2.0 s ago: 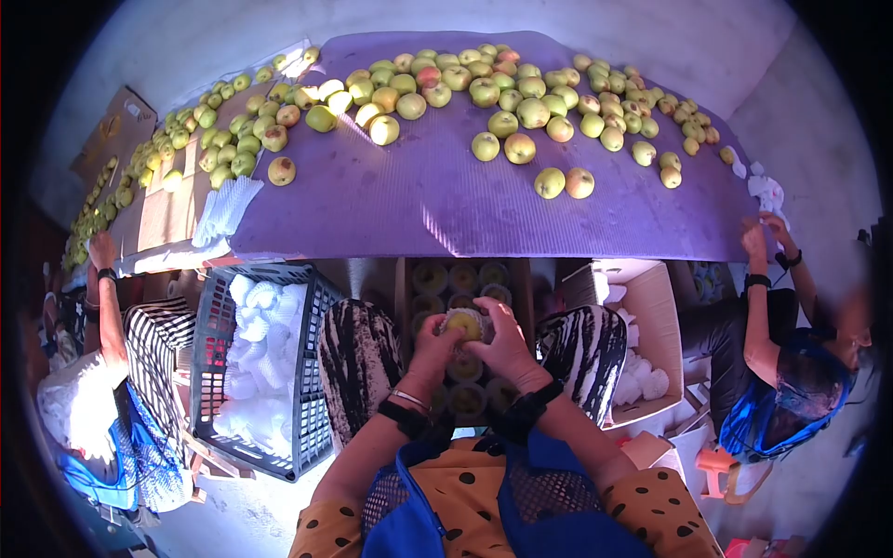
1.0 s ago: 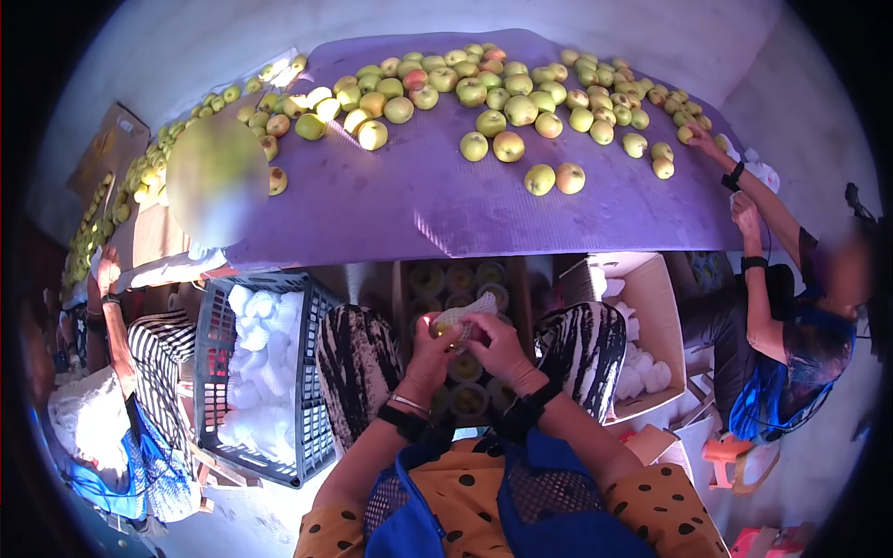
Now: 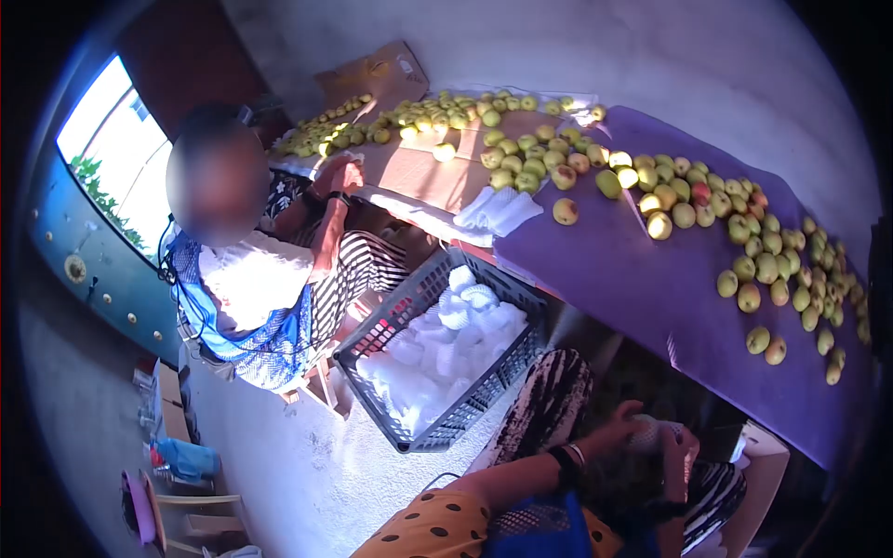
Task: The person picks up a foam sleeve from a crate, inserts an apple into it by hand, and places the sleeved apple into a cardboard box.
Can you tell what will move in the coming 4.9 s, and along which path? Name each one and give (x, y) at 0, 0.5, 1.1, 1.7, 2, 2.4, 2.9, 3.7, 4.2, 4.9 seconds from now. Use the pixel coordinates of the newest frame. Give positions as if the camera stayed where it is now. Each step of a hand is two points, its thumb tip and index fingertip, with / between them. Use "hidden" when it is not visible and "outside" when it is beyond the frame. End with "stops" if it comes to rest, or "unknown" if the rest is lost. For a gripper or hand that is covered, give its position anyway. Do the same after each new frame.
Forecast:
yellow-green apple: (640, 434) (642, 430) (642, 418) (649, 439) (653, 439) (655, 430) (645, 411) (662, 413) (662, 397) hidden
white foam net sleeve: (646, 434) (647, 429) (647, 413) (648, 440) (650, 438) (653, 433) (644, 417) (659, 414) (660, 396) hidden
left hand: (643, 423)/(642, 412) (645, 430)/(643, 414) (634, 406)/(647, 404) (649, 426)/(656, 418) (651, 424)/(661, 422) (644, 407)/(660, 414) (627, 393)/(651, 399) (616, 389)/(618, 399) (596, 380)/(601, 387) (611, 387)/(616, 393)
right hand: (667, 431)/(668, 431) (668, 427)/(672, 418) (636, 433)/(641, 429) (669, 428)/(674, 417) (674, 422)/(666, 426) (681, 421)/(671, 420) (662, 432)/(659, 425) (658, 418)/(671, 395) (660, 391)/(673, 382) (639, 391)/(644, 377)

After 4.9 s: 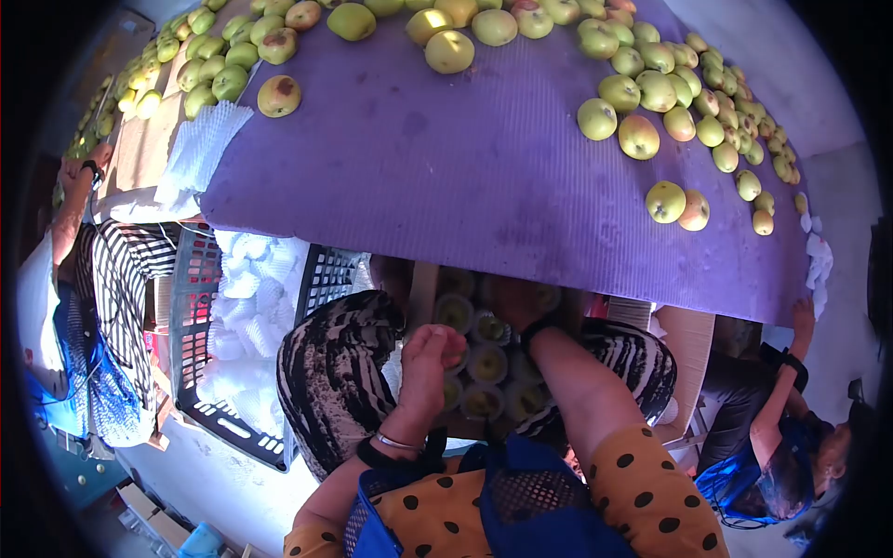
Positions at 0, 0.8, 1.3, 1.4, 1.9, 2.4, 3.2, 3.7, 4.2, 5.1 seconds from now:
white foam net sleeve: hidden hidden hidden hidden hidden hidden (490, 399) (543, 402) (529, 396) (536, 388)
left hand: (439, 330)/(451, 333) (455, 336)/(467, 342) (465, 387)/(486, 385) (413, 422)/(445, 417) (231, 339)/(234, 339) (259, 339)/(261, 339) (443, 382)/(468, 387) (549, 407)/(552, 403) (539, 400)/(542, 392) (526, 381)/(536, 371)
right hand: (495, 280)/(495, 259) (491, 302)/(500, 266) (488, 340)/(477, 329) (492, 395)/(475, 380) (515, 350)/(514, 346) (514, 344)/(516, 335) (560, 422)/(546, 387) (545, 405)/(544, 383) (536, 395)/(536, 377) (549, 389)/(548, 376)

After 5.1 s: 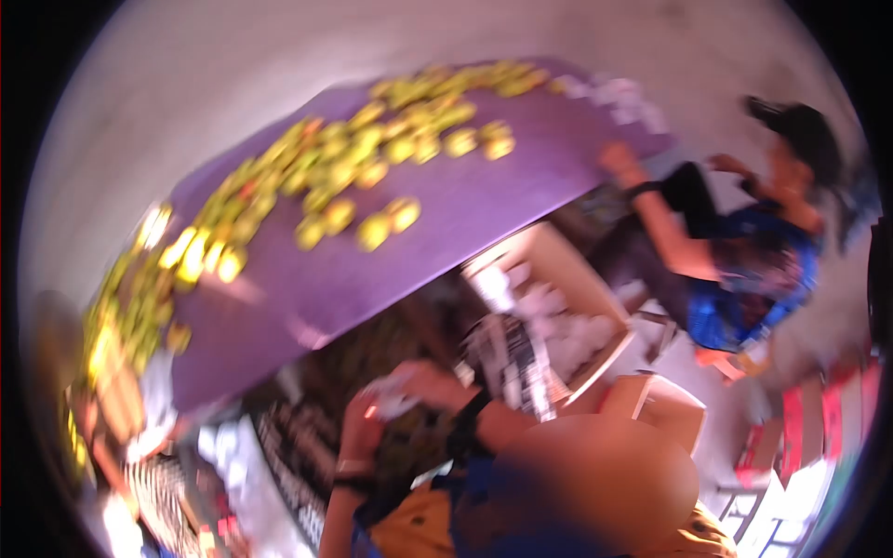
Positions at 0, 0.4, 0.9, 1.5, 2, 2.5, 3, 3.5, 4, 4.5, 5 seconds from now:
white foam net sleeve: (389, 398) (392, 415) (391, 404) (383, 390) (382, 385) (367, 394) hidden hidden hidden (364, 410) (371, 405)
left hand: (377, 397)/(384, 388) (376, 400)/(383, 395) (378, 405)/(381, 400) (353, 392)/(371, 376) (358, 395)/(367, 384) (374, 396)/(371, 383) (350, 384)/(356, 391) (341, 383)/(355, 411) (353, 384)/(362, 412) (344, 390)/(359, 396) (363, 412)/(364, 395)
right hand: (393, 391)/(391, 385) (384, 397)/(383, 391) (397, 373)/(394, 377) (394, 372)/(381, 365) (387, 380)/(382, 376) (376, 427)/(371, 417) (362, 419)/(364, 416) (355, 412)/(360, 412) (355, 414)/(356, 417) (359, 413)/(362, 410) (376, 410)/(379, 406)

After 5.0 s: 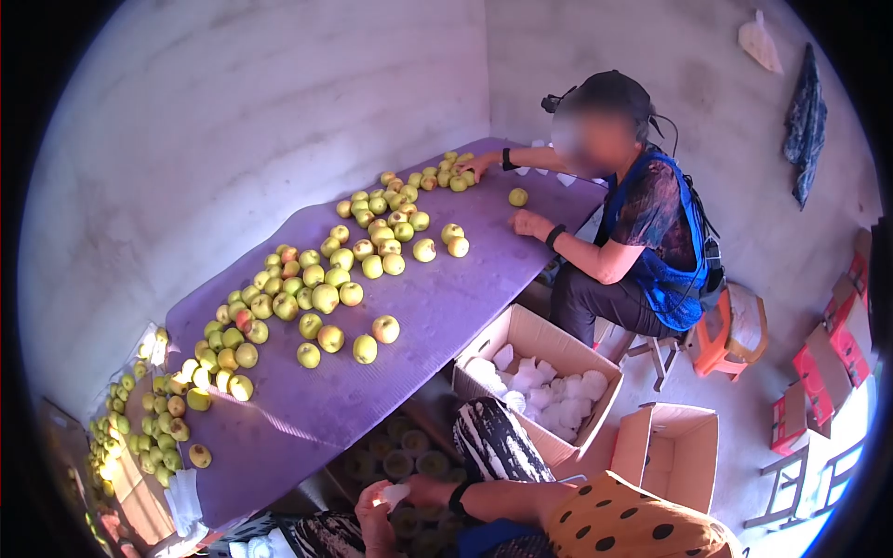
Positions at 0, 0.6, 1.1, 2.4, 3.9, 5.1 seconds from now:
large yellow-green apple: (324, 297) (324, 297) (324, 297) (299, 287) (389, 483) (399, 487)
left hand: (387, 499)/(386, 485) (379, 496)/(380, 492) (368, 497)/(373, 495) (366, 483)/(371, 482) (382, 490)/(379, 494) (392, 490)/(384, 491)
right hand: (399, 500)/(401, 497) (405, 511)/(403, 497) (386, 441)/(389, 430) (296, 295)/(297, 274) (396, 480)/(383, 481) (406, 503)/(387, 471)

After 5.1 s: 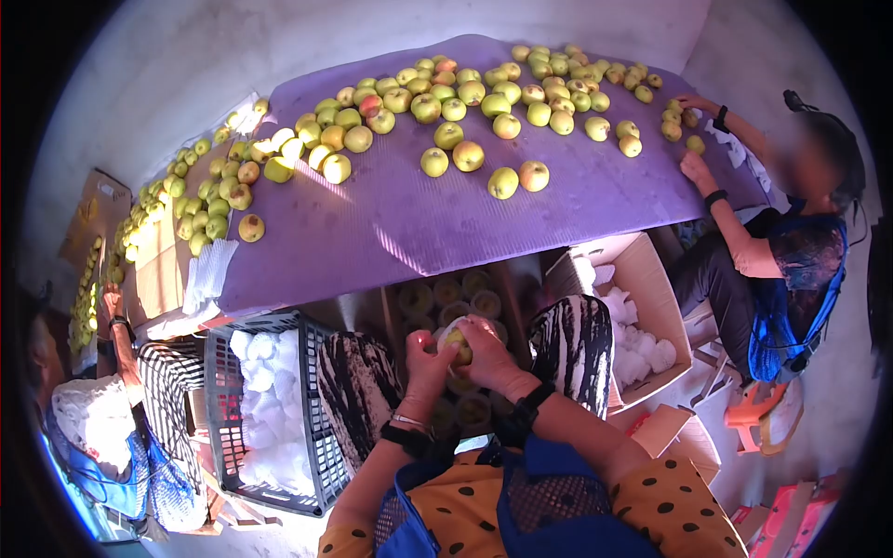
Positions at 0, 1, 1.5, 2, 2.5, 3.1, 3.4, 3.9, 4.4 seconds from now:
large yellow-green apple: (459, 346) (448, 343) (443, 342) (444, 345) (444, 348) (450, 346) (454, 346) (445, 329) (434, 337)
left hand: (450, 345)/(439, 342) (441, 345)/(431, 331) (441, 344)/(432, 327) (443, 347)/(435, 330) (439, 347)/(437, 335) (443, 344)/(440, 326) (451, 348)/(445, 329) (422, 340)/(430, 320) (404, 337)/(426, 316)
right hand: (457, 367)/(460, 323) (470, 331)/(465, 325) (463, 343)/(459, 324) (478, 324)/(483, 316) (476, 322)/(479, 326) (476, 319)/(477, 324) (470, 328)/(472, 318) (441, 353)/(437, 344) (463, 345)/(471, 330)

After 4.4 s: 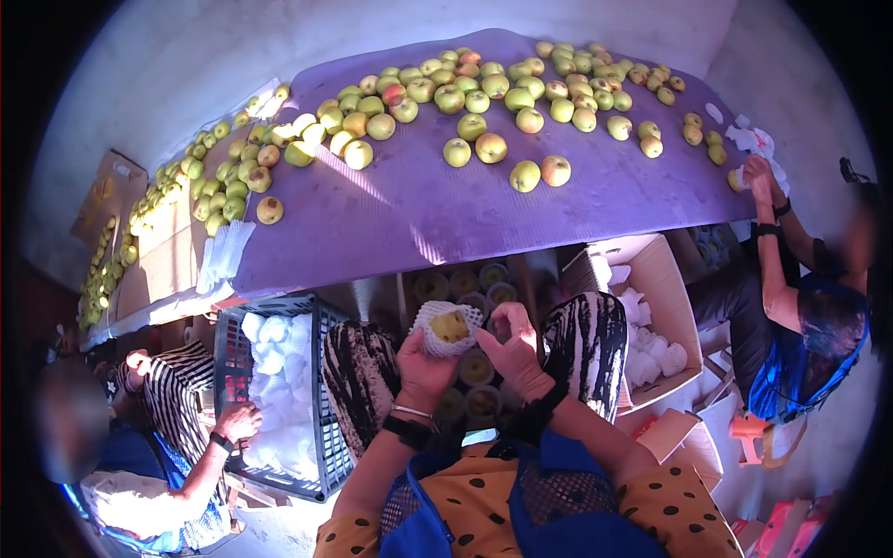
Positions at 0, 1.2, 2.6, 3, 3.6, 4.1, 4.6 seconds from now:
white foam net sleeve: (448, 329) (454, 339) (442, 352) (436, 342) (422, 351) (439, 294) (440, 302)
large yellow-green apple: (449, 328) (454, 338) (445, 354) (437, 340) (425, 354) (440, 294) (442, 301)
left hand: (419, 326)/(442, 307) (424, 327)/(455, 317) (447, 353)/(440, 350) (432, 338)/(427, 337) (434, 346)/(426, 348) (451, 359)/(449, 355) (449, 329)/(447, 319)
right hand: (477, 337)/(487, 322) (478, 322)/(469, 320) (442, 368)/(448, 315) (449, 334)/(452, 331) (428, 376)/(413, 333) (429, 294)/(435, 280) (437, 285)/(443, 267)

